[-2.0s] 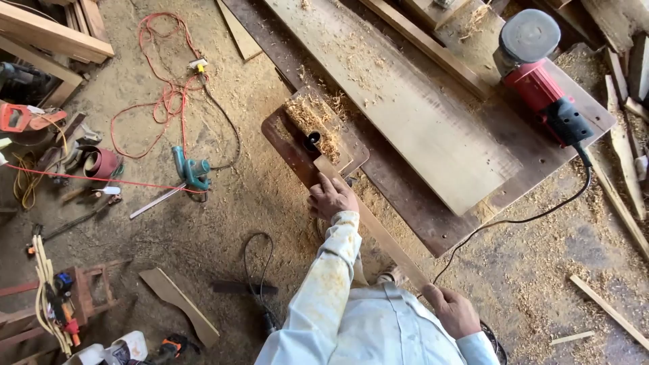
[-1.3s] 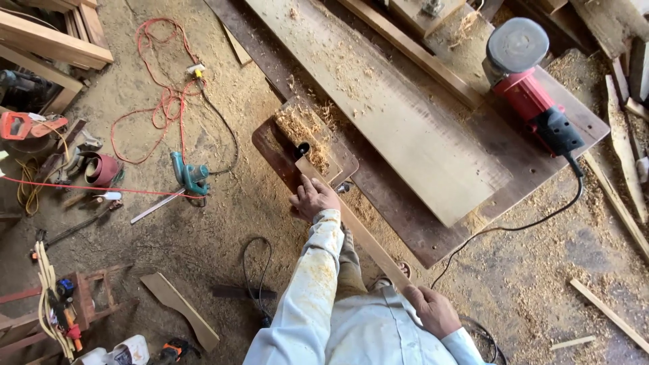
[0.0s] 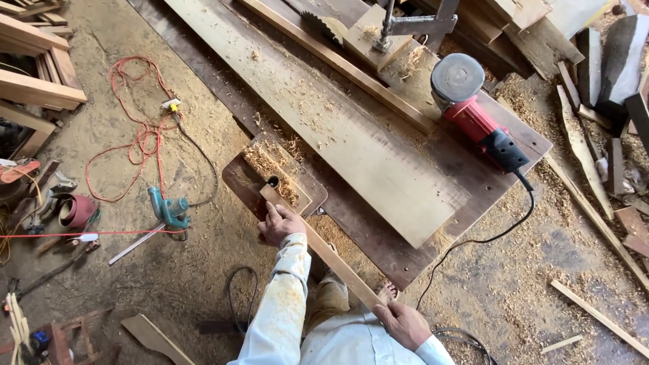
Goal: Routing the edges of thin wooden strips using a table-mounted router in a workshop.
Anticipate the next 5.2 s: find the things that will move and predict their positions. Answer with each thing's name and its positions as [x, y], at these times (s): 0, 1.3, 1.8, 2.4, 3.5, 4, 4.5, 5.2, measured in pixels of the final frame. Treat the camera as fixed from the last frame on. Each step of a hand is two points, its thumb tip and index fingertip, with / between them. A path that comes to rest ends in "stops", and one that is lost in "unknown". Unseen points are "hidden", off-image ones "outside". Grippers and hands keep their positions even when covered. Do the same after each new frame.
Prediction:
thin wooden strip: [330, 257] [334, 263] [330, 261] [321, 250] [317, 238] [311, 232] [302, 222] [294, 212]
left hand: [276, 205]/[268, 203] [271, 200]/[261, 197] [267, 197]/[258, 194] [263, 193]/[256, 191] [259, 186]/[252, 182] [255, 178]/[248, 174] [249, 172]/[242, 168] [243, 163]/[235, 158]
right hand: [377, 307]/[384, 316] [397, 326]/[407, 344] [394, 322]/[399, 339] [338, 305]/[334, 290] [309, 267]/[304, 263] [301, 288]/[291, 260] [293, 282]/[282, 251] [286, 272]/[275, 241]

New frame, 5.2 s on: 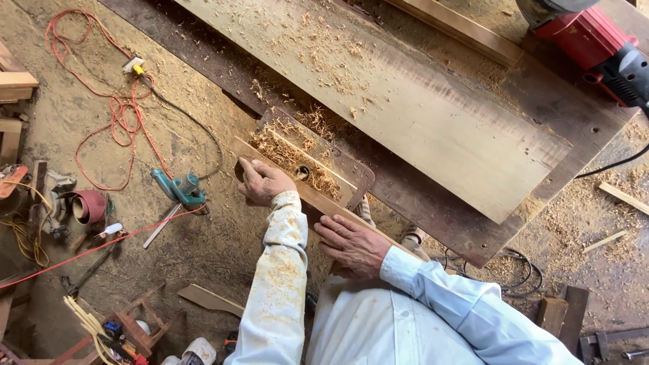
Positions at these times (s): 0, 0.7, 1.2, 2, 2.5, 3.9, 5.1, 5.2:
thin wooden strip: [331, 208] [313, 197] [298, 189] [279, 175] [265, 166] [257, 157] [252, 167] [250, 163]
left hand: [254, 161]/[241, 157] [239, 153]/[227, 149] [228, 147]/[214, 143] [210, 133]/[196, 130] [197, 125]/[184, 121] [311, 211]/[299, 208] [288, 188]/[277, 183] [286, 188]/[270, 183]
right hand: [338, 274]/[317, 245] [321, 262]/[305, 235] [309, 255]/[294, 229] [288, 240]/[272, 214] [271, 230]/[263, 206] [243, 207]/[232, 178] [336, 297]/[322, 266] [338, 285]/[324, 253]

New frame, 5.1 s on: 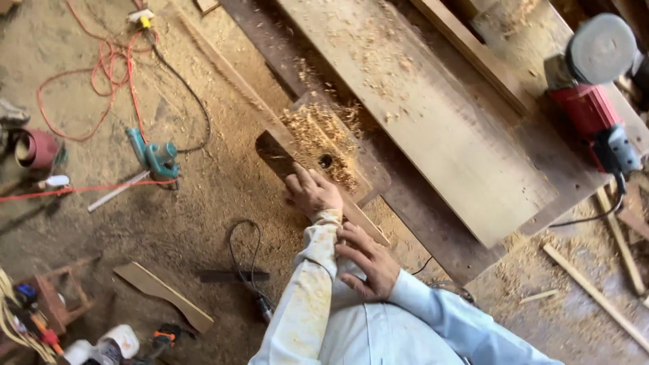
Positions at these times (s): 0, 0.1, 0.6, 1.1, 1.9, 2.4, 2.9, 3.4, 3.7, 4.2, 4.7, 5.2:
thin wooden strip: [286, 138] [282, 135] [273, 119] [256, 100] [235, 79] [229, 78] [203, 59] [265, 223] [297, 306] [407, 343] [435, 354] [429, 351]
left hand: [310, 169]/[297, 163] [306, 169]/[292, 161] [295, 154]/[279, 146] [279, 138]/[264, 129] [263, 110]/[242, 109] [260, 94]/[226, 92] [211, 71]/[181, 66] unknown
right hand: [345, 279]/[335, 248] [341, 272]/[335, 238] [324, 261]/[319, 225] [310, 247]/[307, 214] [287, 227]/[280, 191] [273, 213]/[267, 176] [240, 183]/[232, 144] [324, 308]/[317, 282] [366, 352]/[366, 332] [440, 356]/[460, 350] [475, 363]/[482, 364] [476, 360]/[471, 353]

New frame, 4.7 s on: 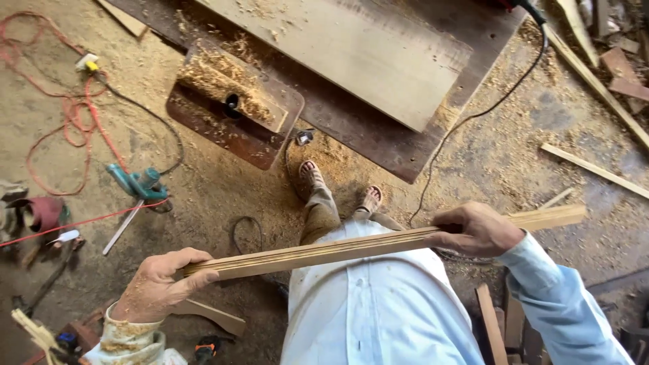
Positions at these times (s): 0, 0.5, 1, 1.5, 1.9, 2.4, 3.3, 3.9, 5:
thin wooden strip: [380, 243] [366, 238] [321, 237] [299, 237] [306, 240] [309, 236] [326, 240] [324, 242] [320, 238]
left hand: [212, 274]/[212, 265] [192, 262]/[196, 252] [227, 244]/[250, 241] [217, 245]/[240, 242] [227, 244]/[251, 243] [223, 235]/[251, 235] [209, 238]/[249, 240] [213, 238]/[254, 239] [205, 243]/[250, 237]
right hand: [424, 240]/[438, 243] [421, 235]/[420, 234] [363, 242]/[376, 224] [421, 218]/[424, 200] [433, 213]/[436, 211] [437, 211]/[433, 207] [456, 216]/[453, 213] [479, 202]/[477, 205] [455, 227]/[474, 205]

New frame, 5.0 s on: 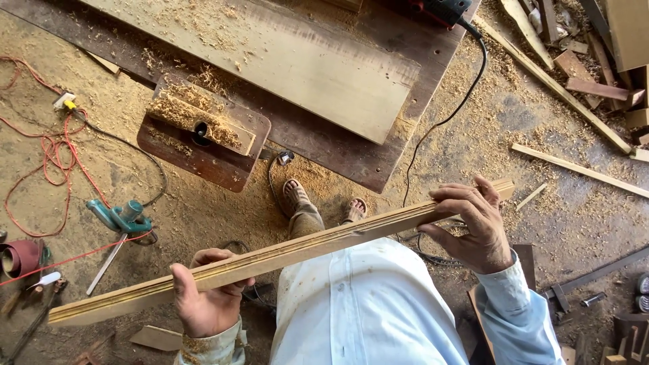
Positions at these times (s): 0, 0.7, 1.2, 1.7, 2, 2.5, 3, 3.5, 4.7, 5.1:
thin wooden strip: [290, 251] [289, 249] [288, 248] [289, 250] [296, 250] [303, 256] [327, 262] [322, 254] [381, 277] [364, 244]
left hand: [176, 267]/[223, 258] [180, 257]/[223, 254] [178, 262]/[224, 252] [172, 262]/[219, 256] [176, 266]/[224, 258] [190, 286]/[229, 272] [246, 318]/[238, 288] [266, 303]/[262, 268] [387, 325]/[373, 297] [283, 270]/[275, 258]
right hand: [418, 229]/[433, 207] [418, 228]/[424, 199] [421, 224]/[432, 198] [420, 227]/[433, 200] [394, 235]/[394, 222] [389, 229]/[376, 237] [412, 214]/[421, 228] [411, 213]/[409, 207] [387, 202]/[441, 181] [427, 198]/[429, 201]

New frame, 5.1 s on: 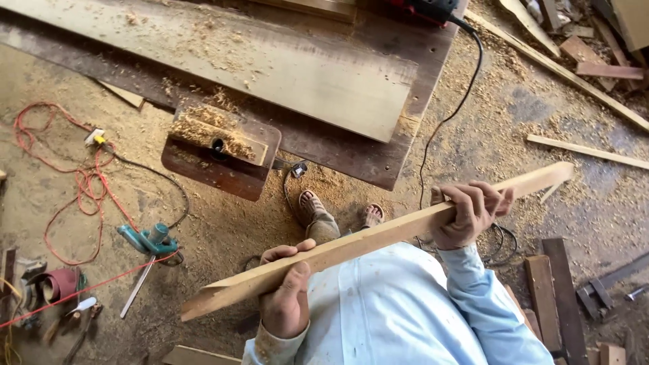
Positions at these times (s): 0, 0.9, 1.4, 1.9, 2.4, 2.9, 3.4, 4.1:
thin wooden strip: [377, 236] [370, 261] [369, 262] [347, 236] [319, 220] [510, 121] [493, 120] [474, 152]
left hand: [301, 266]/[293, 255] [302, 313]/[309, 305] [301, 317]/[312, 306] [265, 243]/[282, 224] [319, 258]/[302, 214] [362, 243]/[359, 210] [361, 229]/[352, 199] [346, 227]/[344, 203]
right hand: [436, 188]/[439, 191] [412, 201]/[440, 198] [406, 199]/[423, 200] [402, 234]/[404, 216] [395, 241]/[397, 222] [404, 190]/[395, 167] [437, 158]/[432, 142] [445, 168]/[439, 150]

